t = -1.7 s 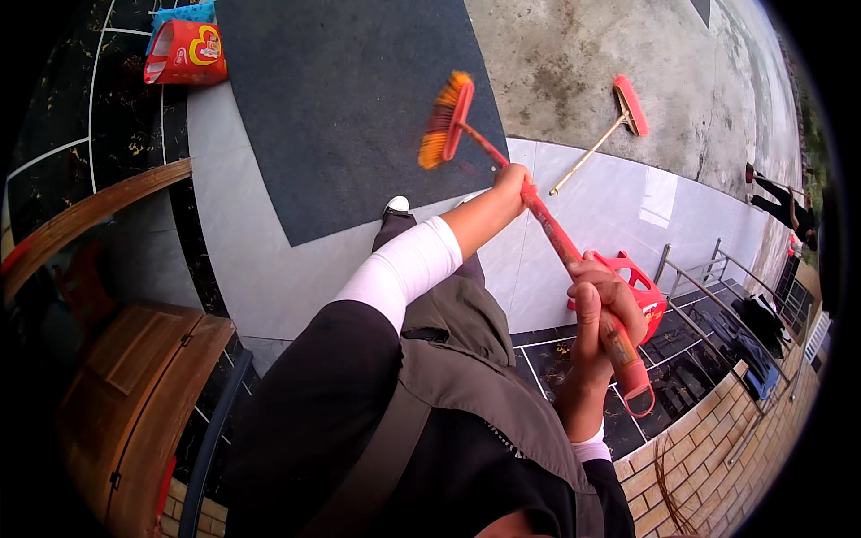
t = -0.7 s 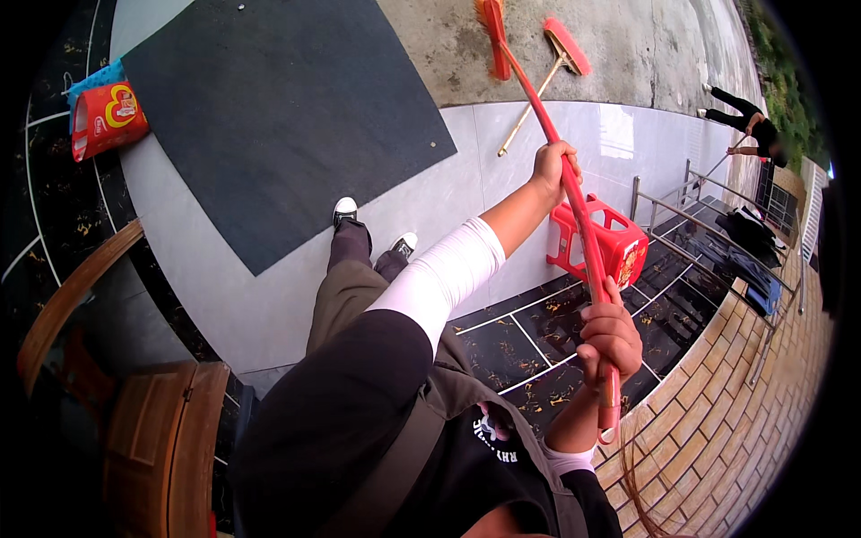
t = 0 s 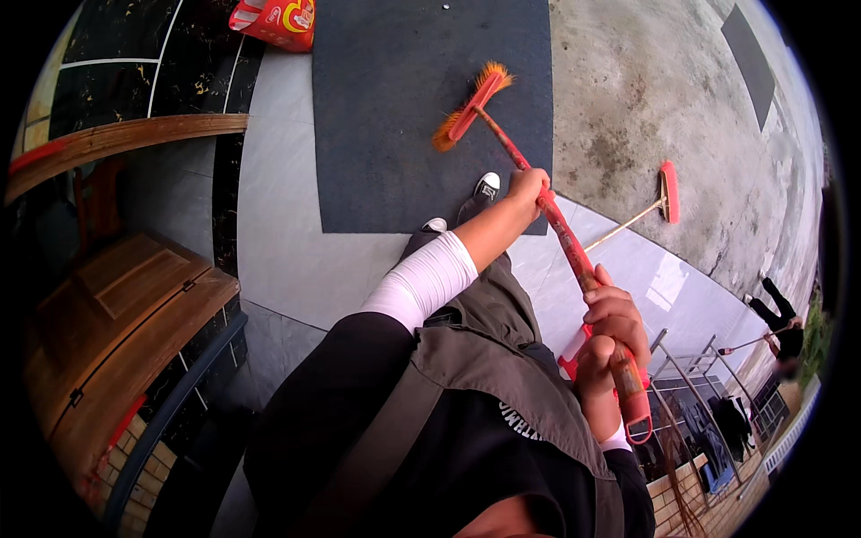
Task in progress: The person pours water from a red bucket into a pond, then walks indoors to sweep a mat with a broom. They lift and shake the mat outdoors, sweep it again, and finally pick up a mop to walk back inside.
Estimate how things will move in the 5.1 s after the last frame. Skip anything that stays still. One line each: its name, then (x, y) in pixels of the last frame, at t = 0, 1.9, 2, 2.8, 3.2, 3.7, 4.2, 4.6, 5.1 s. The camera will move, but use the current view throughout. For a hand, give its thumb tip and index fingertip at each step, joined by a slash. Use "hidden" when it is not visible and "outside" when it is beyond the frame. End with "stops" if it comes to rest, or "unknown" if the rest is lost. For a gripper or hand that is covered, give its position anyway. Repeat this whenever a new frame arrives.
red broom with orange bristles: (519, 161) (388, 75) (407, 52) outside outside outside outside hidden outside
left hand: (543, 181)/(539, 183) (418, 98)/(414, 100) (433, 83)/(429, 85) outside outside outside outside outside outside
right hand: (599, 355)/(596, 333) (520, 59)/(536, 76) (503, 36)/(524, 52) outside unknown

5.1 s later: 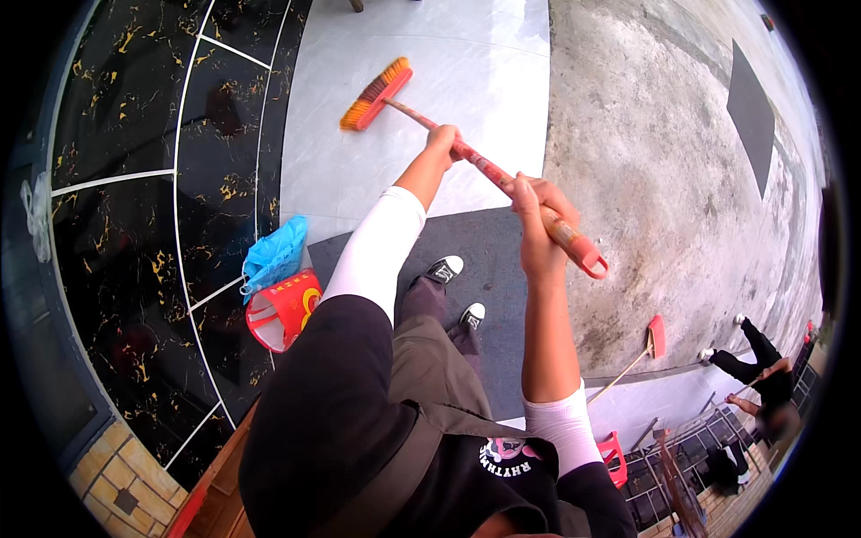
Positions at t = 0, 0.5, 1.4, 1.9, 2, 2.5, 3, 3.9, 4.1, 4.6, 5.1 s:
red broom with orange bristles: (433, 129) (644, 316) (497, 392) (554, 413) (535, 413) (585, 349) (527, 402) (581, 434) (593, 454) (598, 431) (557, 457)
left hand: (458, 134)/(457, 134) (651, 326)/(647, 332) (504, 382)/(499, 387) (550, 406)/(545, 407) (534, 404)/(529, 406) (575, 336)/(572, 338) (512, 378)/(510, 378) (561, 414)/(560, 415) (575, 433)/(573, 437) (582, 415)/(580, 415) (547, 473)/(539, 475)
right hand: (522, 184)/(520, 207) (684, 510)/(674, 507) (598, 519)/(579, 522) outside outside (553, 467)/(551, 476) (567, 507)/(555, 510) (536, 528)/(535, 529) outside (532, 503)/(538, 511) (556, 477)/(550, 460)

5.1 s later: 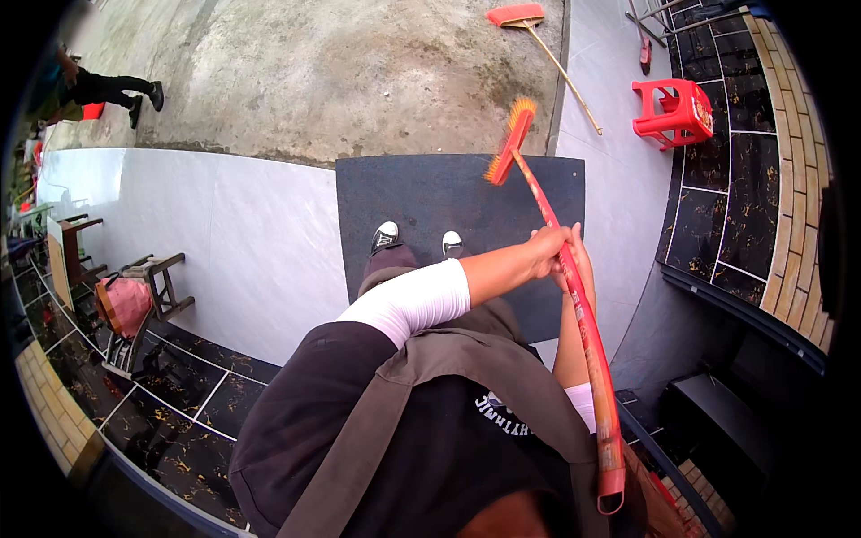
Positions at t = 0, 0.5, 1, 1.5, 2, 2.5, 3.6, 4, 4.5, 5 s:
red broom with orange bristles: (550, 221) (506, 328) (467, 187) (505, 272) (498, 283) (516, 182) (554, 228) (515, 202) (530, 260) (406, 214)
left hand: (570, 237)/(572, 246) (510, 371)/(500, 351) (450, 316)/(422, 327) (497, 370)/(480, 367) (464, 365)/(442, 354) (454, 355)/(420, 315) (523, 327)/(489, 312) (490, 192)/(472, 210) (477, 435)/(453, 431) (421, 380)/(410, 391)
right hand: (580, 225)/(551, 231) (511, 320)/(501, 322) (404, 153)/(403, 159) (450, 248)/(456, 253) (449, 259)/(454, 269) (453, 149)/(452, 156) (497, 195)/(497, 194) (469, 169)/(466, 169) (465, 213)/(464, 218) (364, 198)/(367, 206)

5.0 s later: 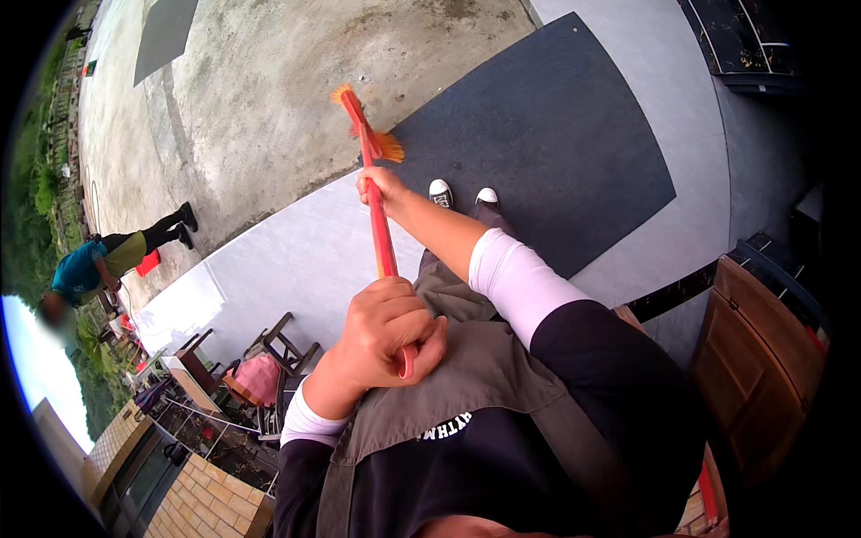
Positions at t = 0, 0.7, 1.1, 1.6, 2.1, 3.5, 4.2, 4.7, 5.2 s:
red broom with orange bristles: (369, 168) (308, 250) (227, 311) (261, 343) (213, 309) (298, 441) (357, 426) (345, 424) (345, 424)
left hand: (425, 330)/(404, 347) (315, 393)/(301, 395) (252, 449)/(247, 452) (213, 402)/(219, 410) (179, 418)/(188, 421) (303, 470)/(309, 469) (366, 465)/(377, 460) (326, 314)/(341, 304) (230, 365)/(233, 365)
right hand: (359, 176)/(365, 181) (325, 237)/(330, 239) (251, 288)/(255, 290) (283, 335)/(285, 333) (243, 312)/(244, 313) (267, 362)/(272, 361) (223, 306)/(228, 305) (211, 211)/(209, 209) (204, 295)/(207, 288)

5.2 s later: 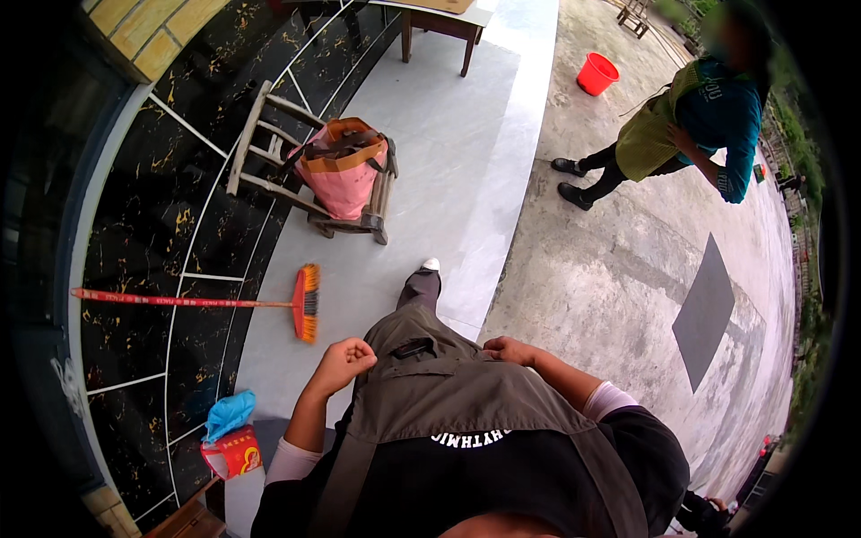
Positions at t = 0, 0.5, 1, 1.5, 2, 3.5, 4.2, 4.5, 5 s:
left hand: (373, 360)/(371, 357) (485, 212)/(482, 221) (532, 82)/(531, 92) (560, 32)/(558, 39) outside outside outside outside outside
right hand: (484, 354)/(486, 356) (548, 237)/(543, 256) (579, 126)/(574, 135) (596, 58)/(594, 66) (583, 7)/(582, 13) outside outside stops

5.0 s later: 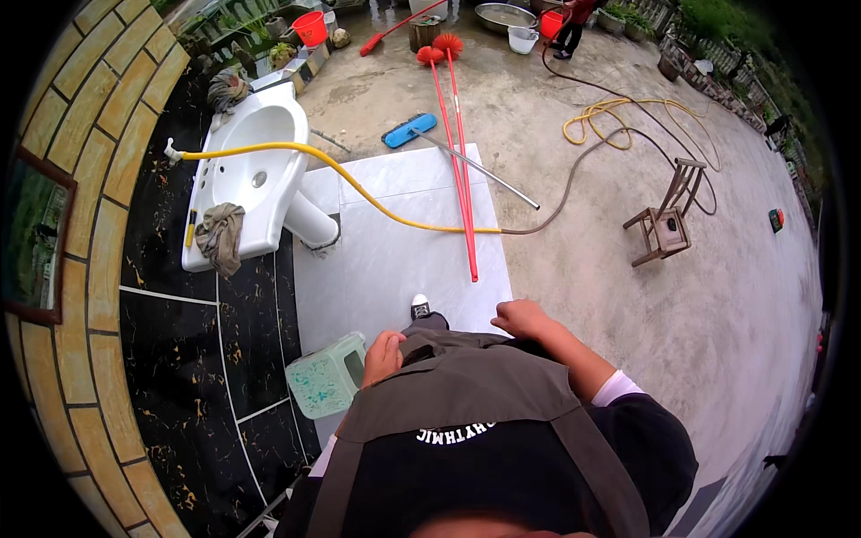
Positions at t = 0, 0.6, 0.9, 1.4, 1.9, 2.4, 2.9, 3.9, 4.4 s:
gray rag mop with white and green handle: (262, 108) (262, 108) (262, 108) (262, 108) (262, 108) (260, 100) (282, 33) (358, 49) (386, 74)
left hand: (394, 336)/(403, 343) (370, 197)/(360, 216) (395, 142)/(383, 145) (372, 87)/(374, 99) (344, 98)/(349, 101) (361, 107)/(363, 109) (372, 86)/(375, 90) (402, 79)/(401, 79) (442, 72)/(441, 65)
right hand: (494, 320)/(503, 318) (478, 166)/(488, 170) (447, 116)/(455, 119) (408, 92)/(414, 95) (303, 106)/(300, 103) (260, 123)/(256, 124) (276, 50)/(278, 48) (335, 53)/(338, 48) (356, 108)/(356, 106)

